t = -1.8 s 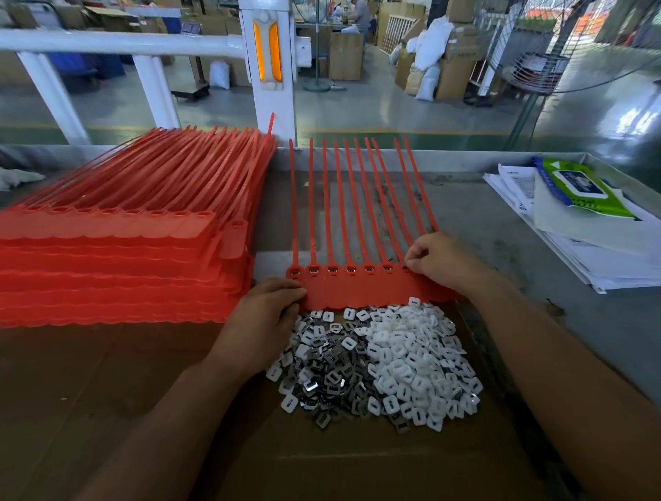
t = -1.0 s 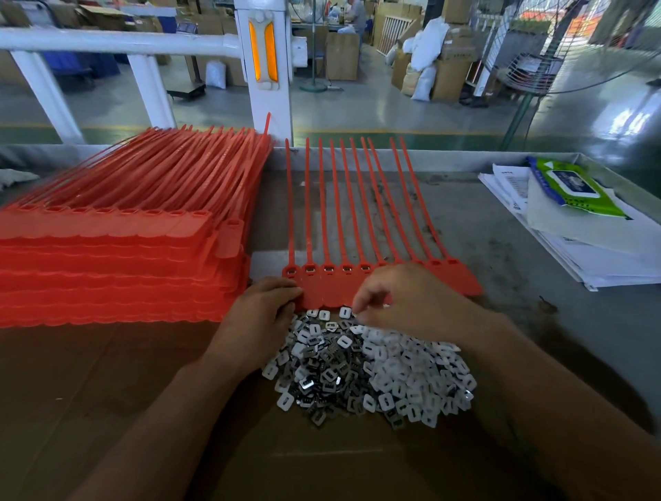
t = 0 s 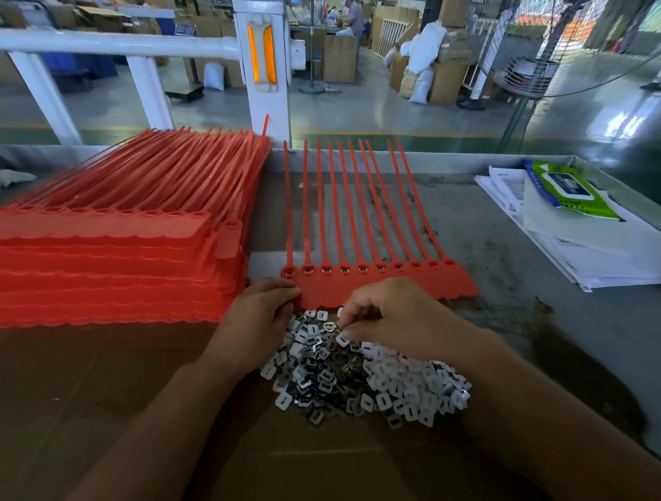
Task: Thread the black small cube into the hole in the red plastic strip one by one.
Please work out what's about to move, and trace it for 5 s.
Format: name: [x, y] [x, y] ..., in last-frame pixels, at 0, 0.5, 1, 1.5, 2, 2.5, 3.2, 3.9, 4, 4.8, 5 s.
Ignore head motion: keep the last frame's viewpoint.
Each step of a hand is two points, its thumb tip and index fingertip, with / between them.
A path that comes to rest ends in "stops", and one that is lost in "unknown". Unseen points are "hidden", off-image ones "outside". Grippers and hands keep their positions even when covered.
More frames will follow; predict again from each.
dark metal clip: [340, 331] [422, 249] [416, 261] stops
dark metal clip: hidden hidden hidden hidden hidden hidden hidden [342, 355] [340, 353] [422, 259] [433, 259]
right hand: [336, 331]/[332, 327] [419, 248]/[416, 249] [416, 258]/[413, 262] [416, 259]/[414, 263] [413, 261]/[413, 263] [415, 250]/[414, 250] [326, 353]/[314, 334] [337, 352]/[331, 350] [334, 351]/[330, 347] [424, 258]/[410, 254] [440, 258]/[428, 254]

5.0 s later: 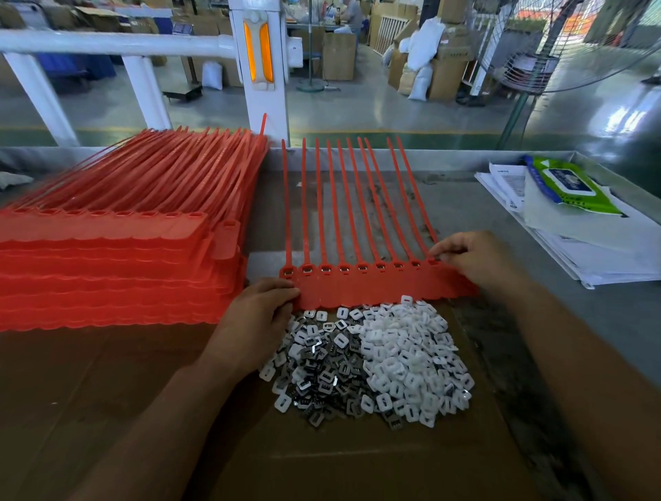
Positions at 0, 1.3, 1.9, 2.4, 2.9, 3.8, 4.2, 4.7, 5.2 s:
dark metal clip: hidden hidden hidden hidden [332, 364] [413, 265] [446, 246] [453, 256] [450, 260]
right hand: [439, 256]/[427, 252] [432, 260]/[423, 257] [388, 275]/[384, 273] [325, 371]/[308, 346] [320, 356]/[317, 350] [414, 264]/[407, 263] [444, 252]/[438, 239] [454, 256]/[448, 254] [450, 260]/[445, 260]

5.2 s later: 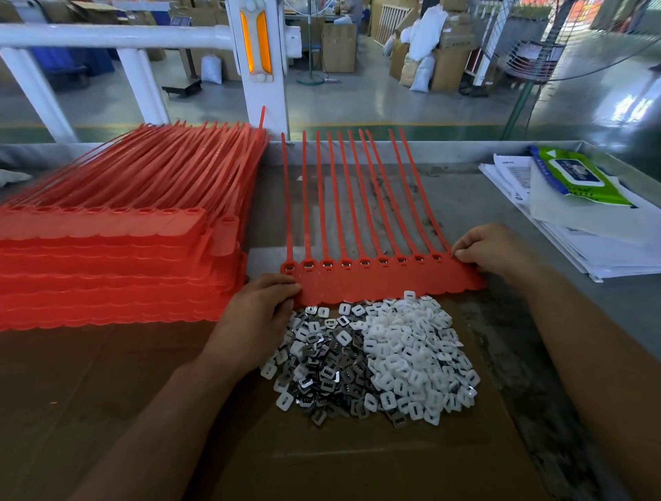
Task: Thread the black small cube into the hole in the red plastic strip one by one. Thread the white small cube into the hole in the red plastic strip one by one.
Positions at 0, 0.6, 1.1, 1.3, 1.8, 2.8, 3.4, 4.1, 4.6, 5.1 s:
dark metal clip: hidden hidden hidden hidden [322, 371] [339, 312] [331, 316] [343, 320] [343, 320] hidden
white plastic square insert: hidden hidden hidden hidden hidden hidden hidden [372, 326] [364, 301] [302, 257]
right hand: [454, 254]/[449, 254] [451, 251]/[450, 248] [387, 277]/[387, 275] [325, 348]/[320, 337] [304, 366]/[305, 352] [336, 308]/[331, 308] [329, 309]/[319, 312] [362, 332]/[354, 321] [359, 297]/[357, 301] [302, 253]/[300, 255]

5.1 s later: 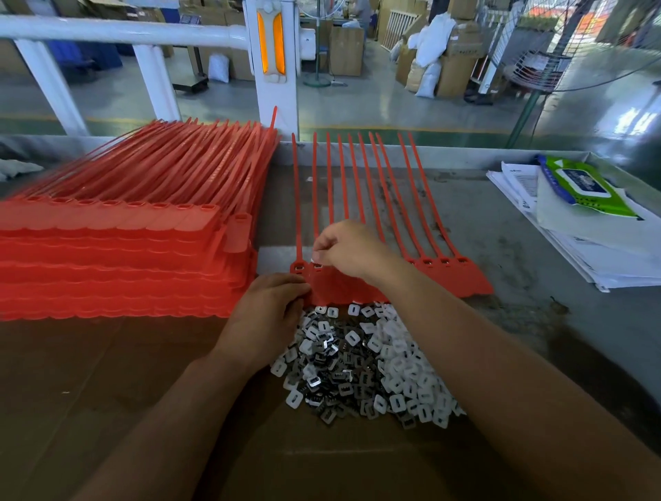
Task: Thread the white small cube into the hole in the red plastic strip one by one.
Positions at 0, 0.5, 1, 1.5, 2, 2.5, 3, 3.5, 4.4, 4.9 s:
white plastic square insert: [313, 258] [295, 264] stops
white plastic square insert: hidden hidden hidden hidden [367, 311] [366, 309] [363, 292] [315, 258] [317, 264] [317, 266]
right hand: [312, 255]/[310, 256] [290, 260]/[288, 257] [292, 261]/[290, 258] [295, 258]/[297, 251] [342, 255]/[342, 257] [360, 312]/[349, 303] [354, 293]/[356, 288] [310, 257]/[313, 256] [311, 262]/[311, 261] [312, 263]/[316, 250]

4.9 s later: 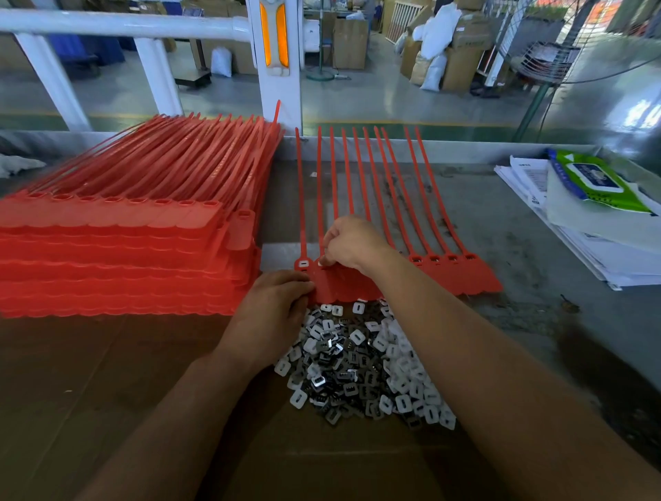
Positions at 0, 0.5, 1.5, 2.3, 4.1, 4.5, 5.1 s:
white plastic square insert: hidden hidden [394, 307] [371, 258] hidden [342, 260] [343, 261]
right hand: [316, 260]/[320, 246] [334, 247]/[335, 243] [385, 304]/[391, 302] [352, 269]/[359, 260] unknown

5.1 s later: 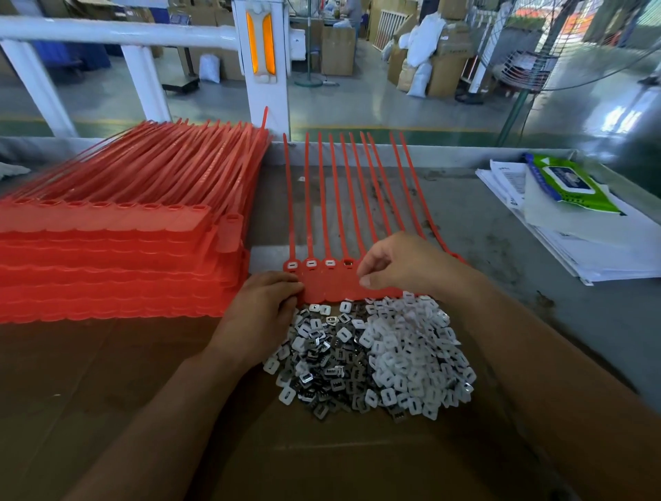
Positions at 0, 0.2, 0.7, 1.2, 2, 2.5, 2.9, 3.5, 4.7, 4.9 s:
white plastic square insert: hidden hidden hidden [381, 305] [351, 257] [348, 260] stops
right hand: [353, 284]/[352, 279] [359, 302]/[357, 297] [371, 325]/[373, 316] [379, 313]/[369, 302] [349, 255]/[344, 252] [352, 254]/[340, 255] [348, 261]/[341, 253] [348, 260]/[343, 253] [371, 322]/[374, 317] [372, 298]/[371, 292]

